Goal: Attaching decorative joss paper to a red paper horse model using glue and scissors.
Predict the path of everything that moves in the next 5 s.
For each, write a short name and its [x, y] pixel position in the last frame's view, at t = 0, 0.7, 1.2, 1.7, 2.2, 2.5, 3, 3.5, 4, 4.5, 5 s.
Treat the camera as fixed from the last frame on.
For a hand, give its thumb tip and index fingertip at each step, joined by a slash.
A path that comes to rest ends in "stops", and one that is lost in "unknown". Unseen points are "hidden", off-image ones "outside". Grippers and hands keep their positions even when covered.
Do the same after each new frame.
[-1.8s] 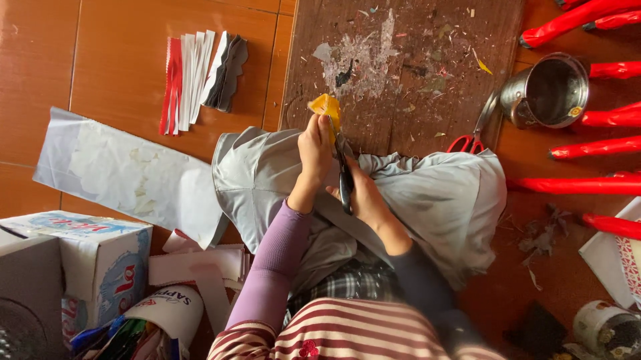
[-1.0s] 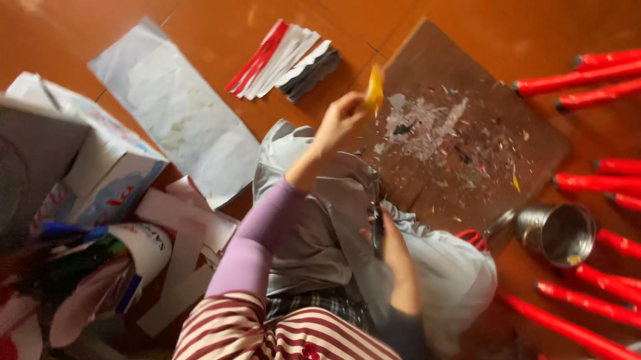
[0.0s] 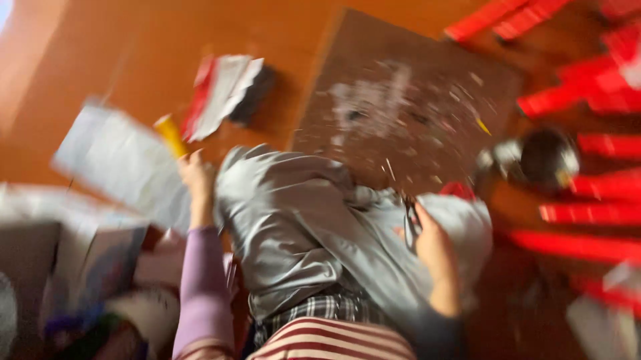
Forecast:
yellow paper strip: [172, 138] hidden hidden hidden hidden hidden hidden hidden hidden [196, 140] [196, 140]
black-handled scissors: [407, 212] [493, 290] [474, 278] [489, 274] stops
clear plastic sleeve: hidden hidden hidden hidden hidden hidden outside outside [622, 308] [394, 148] [401, 133]
yellow and red bib-shaped joss paper: hidden hidden hidden hidden hidden hidden outside outside [591, 325] [383, 145] [388, 128]
left hand: [203, 159]/[198, 150] [377, 285]/[381, 283] [435, 298]/[445, 297] [482, 284]/[492, 282] [479, 269]/[490, 266] [473, 267]/[484, 263] [474, 266]/[486, 261] [458, 287]/[468, 281] [428, 202]/[441, 177] [333, 115]/[338, 113] [322, 101]/[334, 106]
right hand: [396, 231]/[416, 202] [469, 294]/[494, 285] [449, 284]/[474, 277] [623, 311]/[624, 310] outside outside [638, 299]/[633, 328] outside outside [463, 166]/[463, 165] [500, 156]/[507, 158]

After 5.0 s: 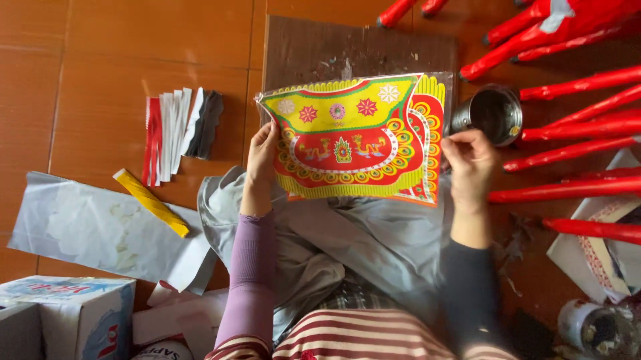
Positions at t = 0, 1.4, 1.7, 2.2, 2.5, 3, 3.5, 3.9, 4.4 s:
clear plastic sleeve: [356, 138] [336, 150] [330, 152] [325, 155] [326, 157] [327, 158] [336, 148] [354, 145] [352, 138]
yellow and red bib-shaped joss paper: [343, 136] [325, 150] [321, 153] [317, 157] [317, 159] [319, 160] [314, 149] [245, 134] [180, 116]
left hand: [274, 123]/[287, 124] [281, 133]/[279, 122] [277, 133]/[276, 136] [262, 140]/[266, 147] [262, 151]/[261, 146] [283, 156]/[277, 152] [274, 143]/[270, 141] [201, 132]/[200, 120] [120, 126]/[110, 117]
right hand: [448, 140]/[454, 141] [388, 152]/[386, 152] [382, 151]/[384, 151] [380, 152]/[383, 152] [381, 152]/[383, 152] [381, 153]/[384, 153] [386, 149]/[385, 151] [394, 148]/[395, 148] [388, 158]/[387, 149]

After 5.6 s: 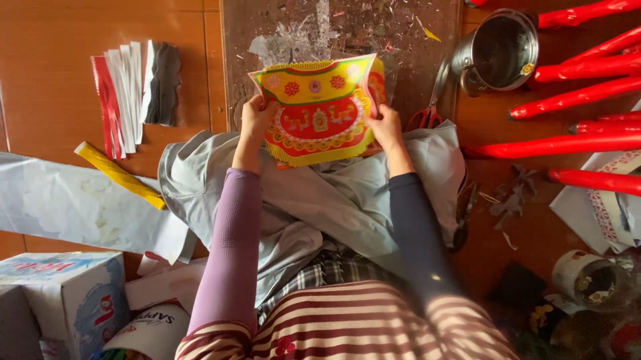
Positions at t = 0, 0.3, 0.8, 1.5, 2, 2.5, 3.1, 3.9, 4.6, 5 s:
yellow and red bib-shaped joss paper: [317, 110] [341, 104] [320, 97] [318, 108] [332, 102] [485, 221] [499, 257] stops
small red medallion paper: hidden hidden hidden hidden hidden hidden hidden [455, 93] [476, 236] [476, 236]
red saddle paper with grey patch: hidden hidden [355, 108] [362, 101] [389, 92] [341, 104] [339, 100] [283, 76] [346, 91] [346, 88]
red saddle paper with round emblem: hidden hidden [363, 56] [363, 56] [363, 56] [363, 56] [363, 56] [363, 56] [363, 56] [350, 79]
left hand: [276, 103]/[277, 99] [275, 103]/[276, 100] [304, 110]/[301, 93] [322, 130]/[320, 137] [284, 130]/[287, 124] [300, 130]/[287, 113] [285, 131]/[273, 112] [230, 97]/[226, 90] [285, 100]/[285, 95] [282, 102]/[283, 97]
right hand: [364, 123]/[371, 118] [393, 112]/[398, 104] [352, 147]/[350, 128] [356, 126]/[359, 109] [378, 133]/[385, 112] [520, 254]/[548, 246] [449, 135]/[455, 123] [465, 134]/[475, 122] [381, 161]/[391, 132] [359, 136]/[356, 109]

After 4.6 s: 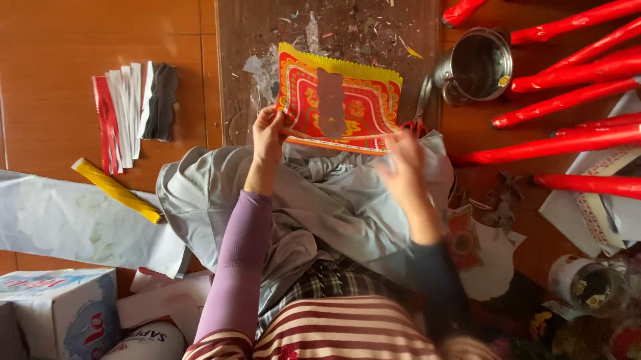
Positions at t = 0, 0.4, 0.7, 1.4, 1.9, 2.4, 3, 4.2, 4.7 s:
red saddle paper with grey patch: [338, 102] [337, 100] [341, 104] [341, 100] [380, 72] [335, 112] [334, 129] [346, 122] [334, 140]
red saddle paper with round emblem: [335, 146] [339, 91] [342, 99] [340, 98] [380, 76] [336, 110] [333, 129] [346, 121] hidden
left hand: [280, 110]/[280, 106] [276, 113]/[278, 109] [272, 120]/[265, 120] [311, 129]/[312, 125] [335, 166]/[324, 112] [289, 118]/[292, 112] [295, 129]/[290, 125] [295, 120]/[282, 115] [278, 112]/[266, 101]
right hand: [375, 165]/[384, 137] [352, 145]/[348, 119] [366, 140]/[365, 131] [355, 152]/[363, 113] [391, 99]/[381, 106] [359, 133]/[361, 111] [534, 141]/[560, 138] unknown

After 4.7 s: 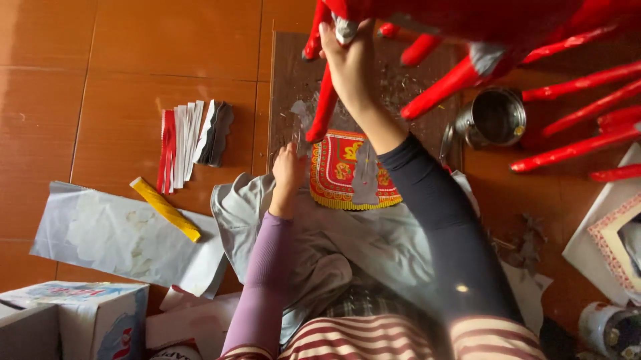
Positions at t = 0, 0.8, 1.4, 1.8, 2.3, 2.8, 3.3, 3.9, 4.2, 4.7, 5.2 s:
red paper horse: [461, 15] [391, 50] [361, 29] [365, 18] [397, 24] [392, 9] [394, 14] [395, 25] [399, 24] [401, 8] [419, 8]
wooden glue brush: hidden hidden [474, 144] [460, 144] [513, 78] outside outside [458, 25] [355, 89] [480, 102] [336, 79]
right hand: [324, 25]/[333, 29] [468, 143]/[463, 140] [476, 170]/[481, 159] [465, 174]/[463, 168] [482, 147]/[492, 133] [429, 59]/[433, 24] [444, 47]/[454, 11] [447, 69]/[462, 54] [382, 139]/[380, 130] [455, 142]/[463, 130] [337, 128]/[342, 118]

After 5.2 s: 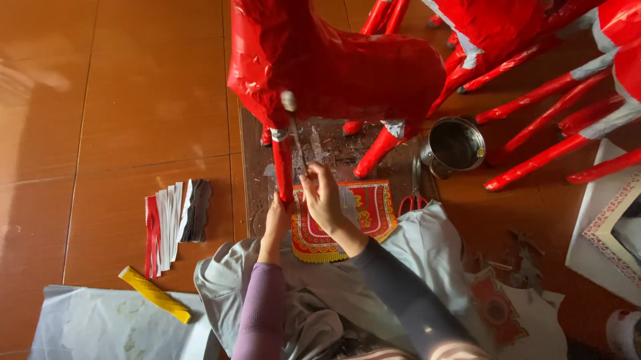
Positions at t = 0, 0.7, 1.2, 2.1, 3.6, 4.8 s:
red saddle paper with grey patch: [346, 218] [346, 218] [346, 218] [343, 212] [343, 211] [352, 148]
red paper horse: [335, 72] [343, 68] [346, 66] [345, 127] stops
wooden glue brush: [295, 135] [429, 124] [441, 118] [468, 174] stops
left hand: [293, 201]/[284, 195] [293, 200]/[281, 193] [292, 199]/[280, 191] [293, 219]/[282, 219] [328, 214]/[326, 193] [260, 135]/[264, 135]
right hand: [305, 176]/[308, 166] [407, 164]/[403, 153] [427, 158]/[422, 147] [378, 201]/[386, 196] [366, 202]/[368, 201] [424, 118]/[422, 116]

